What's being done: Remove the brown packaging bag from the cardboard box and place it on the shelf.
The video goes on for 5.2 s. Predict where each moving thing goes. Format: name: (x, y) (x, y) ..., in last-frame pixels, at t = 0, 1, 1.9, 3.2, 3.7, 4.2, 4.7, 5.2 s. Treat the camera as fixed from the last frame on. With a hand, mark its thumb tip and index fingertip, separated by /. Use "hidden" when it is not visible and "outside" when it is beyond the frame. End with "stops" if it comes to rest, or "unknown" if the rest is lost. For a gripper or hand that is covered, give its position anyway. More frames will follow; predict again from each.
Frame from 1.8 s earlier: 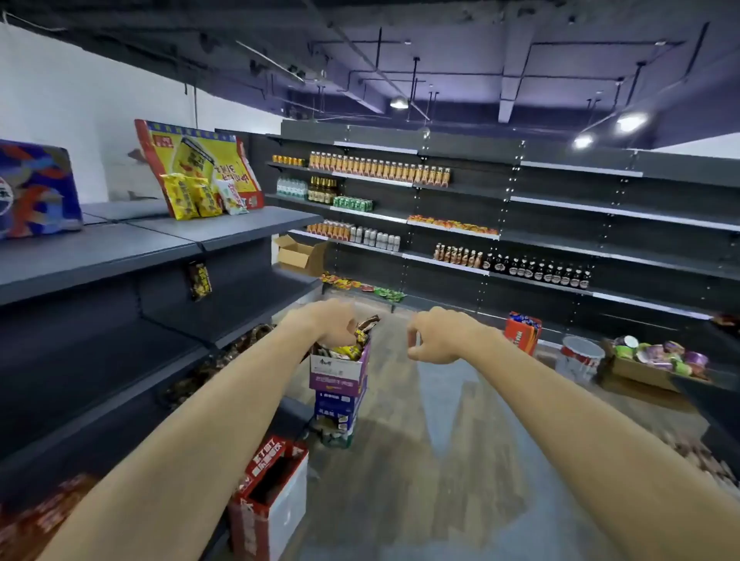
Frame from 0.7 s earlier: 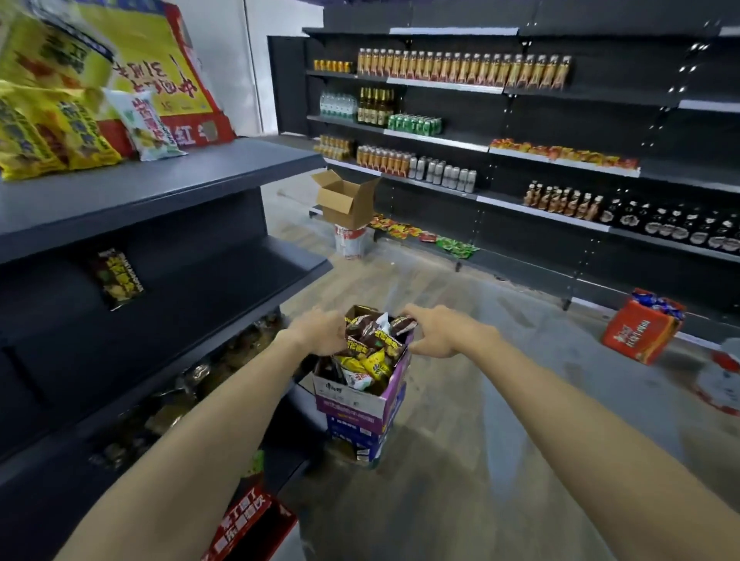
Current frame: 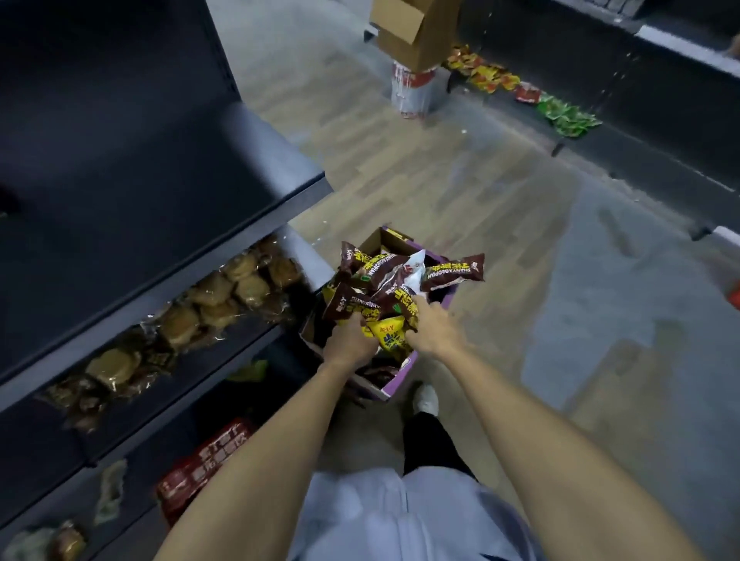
brown snack bag: (346, 303) (350, 281) (346, 291) (324, 292) (109, 394) outside outside outside
brown snack bag: (400, 301) (396, 288) (389, 267) (367, 280) (185, 326) (46, 231) outside outside
left hand: (379, 340)/(368, 328) (366, 285)/(338, 279) (366, 304)/(338, 284) (342, 301)/(305, 284) (150, 395)/(74, 381) (14, 295)/outside outside outside
right hand: (408, 332)/(416, 295) (416, 320)/(397, 280) (399, 301)/(388, 255) (373, 309)/(371, 263) (190, 372)/(183, 302) (65, 280)/(44, 208) (21, 197)/outside outside

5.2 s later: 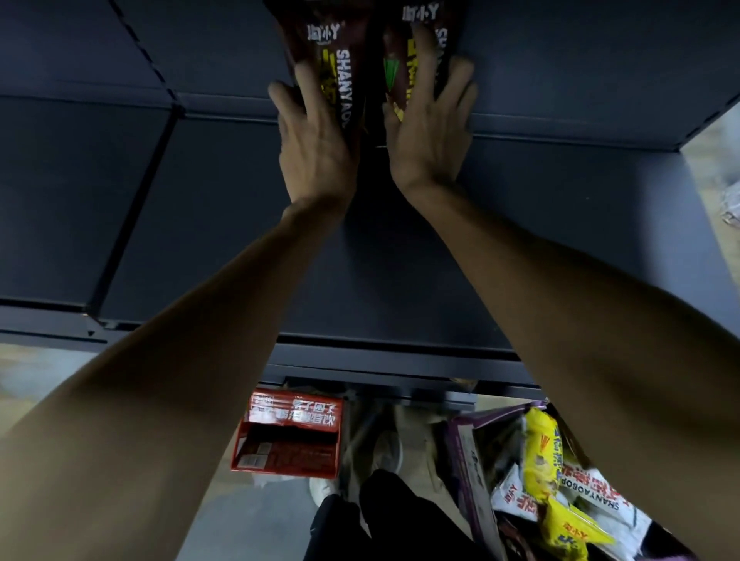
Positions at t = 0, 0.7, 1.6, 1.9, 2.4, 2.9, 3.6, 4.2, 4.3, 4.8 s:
brown snack bag: (332, 76) (331, 95) (335, 111) stops
brown snack bag: (416, 60) (415, 80) (421, 96) stops
brown snack bag: (625, 454) (625, 454) (625, 454) (625, 454) (625, 454) (625, 454) (625, 454) (644, 452) (638, 453) (634, 484)
brown snack bag: (737, 558) (737, 558) (737, 558) (737, 558) (737, 558) (737, 558) (733, 550) (719, 545) (729, 556) (653, 524)
left hand: (363, 108)/(301, 66) (375, 165)/(312, 97) (322, 266)/(315, 240) (501, 368)/(490, 349) (596, 534)/(587, 517) (604, 535)/(599, 516) (608, 509)/(604, 494) (628, 466)/(624, 436) (613, 462)/(620, 435) (620, 516)/(629, 463)
right hand: (392, 110)/(426, 36) (386, 155)/(421, 55) (430, 264)/(456, 228) (572, 407)/(600, 378) outside outside outside outside outside (674, 546)/(674, 522)

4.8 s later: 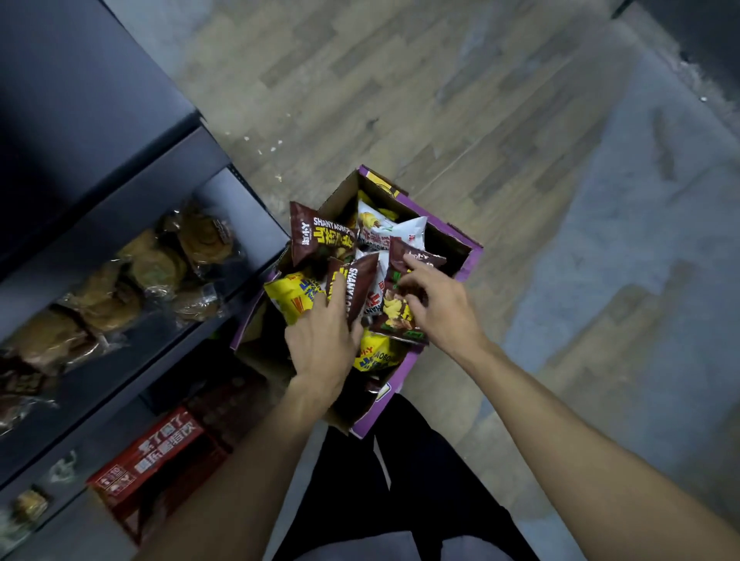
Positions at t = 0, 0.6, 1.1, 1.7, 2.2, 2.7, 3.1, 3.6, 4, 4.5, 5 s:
brown snack bag: (351, 283) (354, 296) (357, 294) (341, 295) (199, 453) outside outside outside outside outside outside
brown snack bag: (407, 289) (406, 279) (409, 283) (411, 273) (309, 381) outside outside hidden outside outside outside
left hand: (360, 319)/(337, 270) (371, 318)/(341, 275) (365, 325)/(345, 272) (365, 329)/(320, 274) (238, 486)/(112, 459) unknown
right hand: (410, 301)/(399, 283) (386, 307)/(411, 262) (389, 314)/(419, 258) (398, 323)/(427, 249) (299, 460)/(313, 356) unknown

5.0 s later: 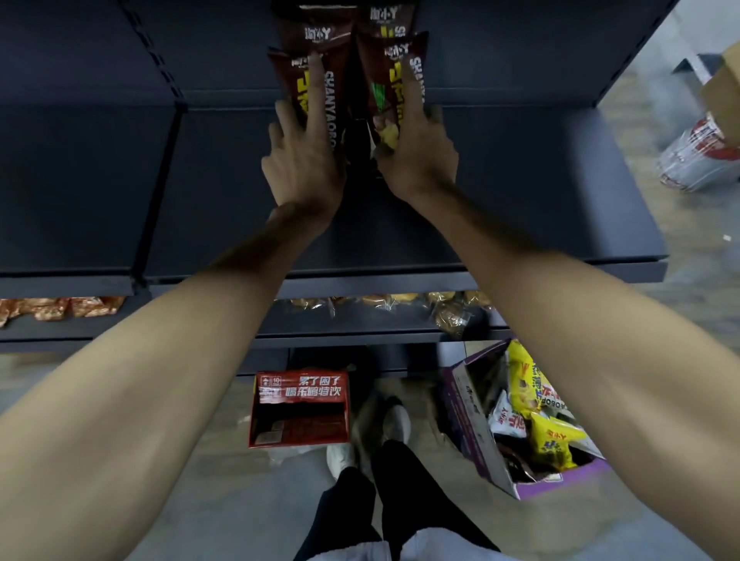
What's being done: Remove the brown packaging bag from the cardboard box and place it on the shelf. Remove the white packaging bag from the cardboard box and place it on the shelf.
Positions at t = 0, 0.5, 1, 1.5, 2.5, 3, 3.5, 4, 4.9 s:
brown snack bag: (393, 90) (391, 67) (392, 77) (390, 78) (392, 84) stops
white snack bag: (573, 400) (573, 400) (573, 400) (573, 400) (573, 400) (573, 400) (573, 400) (573, 400) (589, 394)
left hand: (340, 144)/(310, 60) (354, 121)/(319, 56) (362, 152)/(322, 67) (361, 153)/(314, 62) (343, 198)/(337, 139) (541, 225)/(538, 182) (645, 370)/(634, 348) (578, 415)/(574, 388) (573, 393)/(589, 376)
right hand: (379, 147)/(414, 65) (368, 118)/(407, 48) (364, 137)/(402, 57) (361, 140)/(402, 64) (398, 199)/(425, 125) (583, 242)/(607, 195) (697, 391)/(706, 374) (622, 453)/(632, 431) (608, 426)/(621, 425)

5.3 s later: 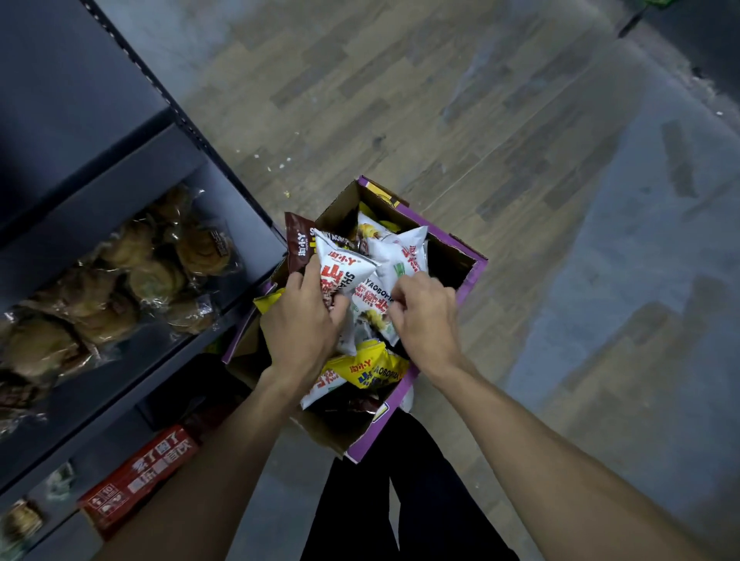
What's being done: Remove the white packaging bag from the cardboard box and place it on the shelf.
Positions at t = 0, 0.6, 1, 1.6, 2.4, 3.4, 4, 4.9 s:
white snack bag: (338, 275) (320, 306) (324, 302) (309, 313) outside hidden hidden hidden
white snack bag: (379, 301) (373, 301) (373, 294) (377, 291) outside hidden hidden hidden
left hand: (341, 290)/(317, 266) (330, 323)/(311, 294) (335, 334)/(313, 282) (332, 343)/(284, 289) unknown
right hand: (395, 309)/(398, 305) (371, 331)/(368, 287) (375, 322)/(372, 275) (379, 325)/(385, 262) outside unknown

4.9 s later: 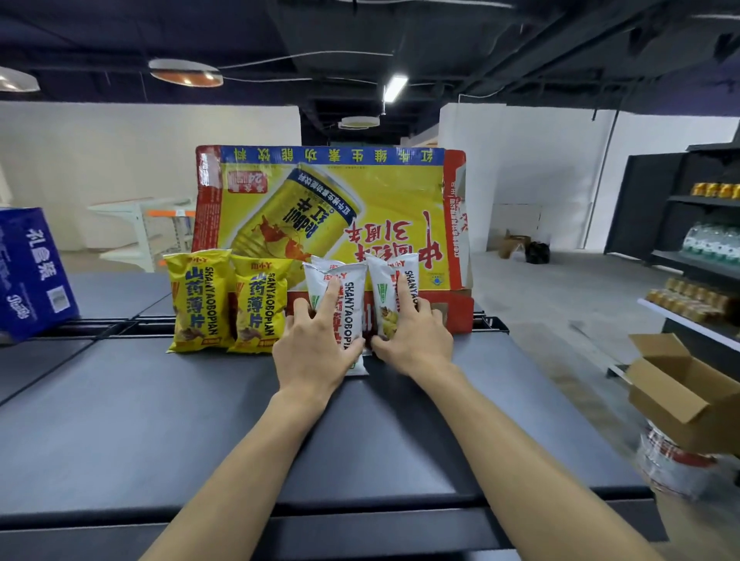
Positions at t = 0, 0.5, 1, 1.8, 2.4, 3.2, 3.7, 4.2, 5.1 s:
left hand: (364, 337)/(331, 277) (363, 342)/(328, 281) (358, 364)/(328, 289) (378, 423)/(355, 389) (666, 490)/(620, 439) outside outside outside outside
right hand: (373, 334)/(406, 272) (373, 330)/(404, 275) (374, 346)/(412, 289) (447, 438)/(474, 399) outside outside outside outside outside

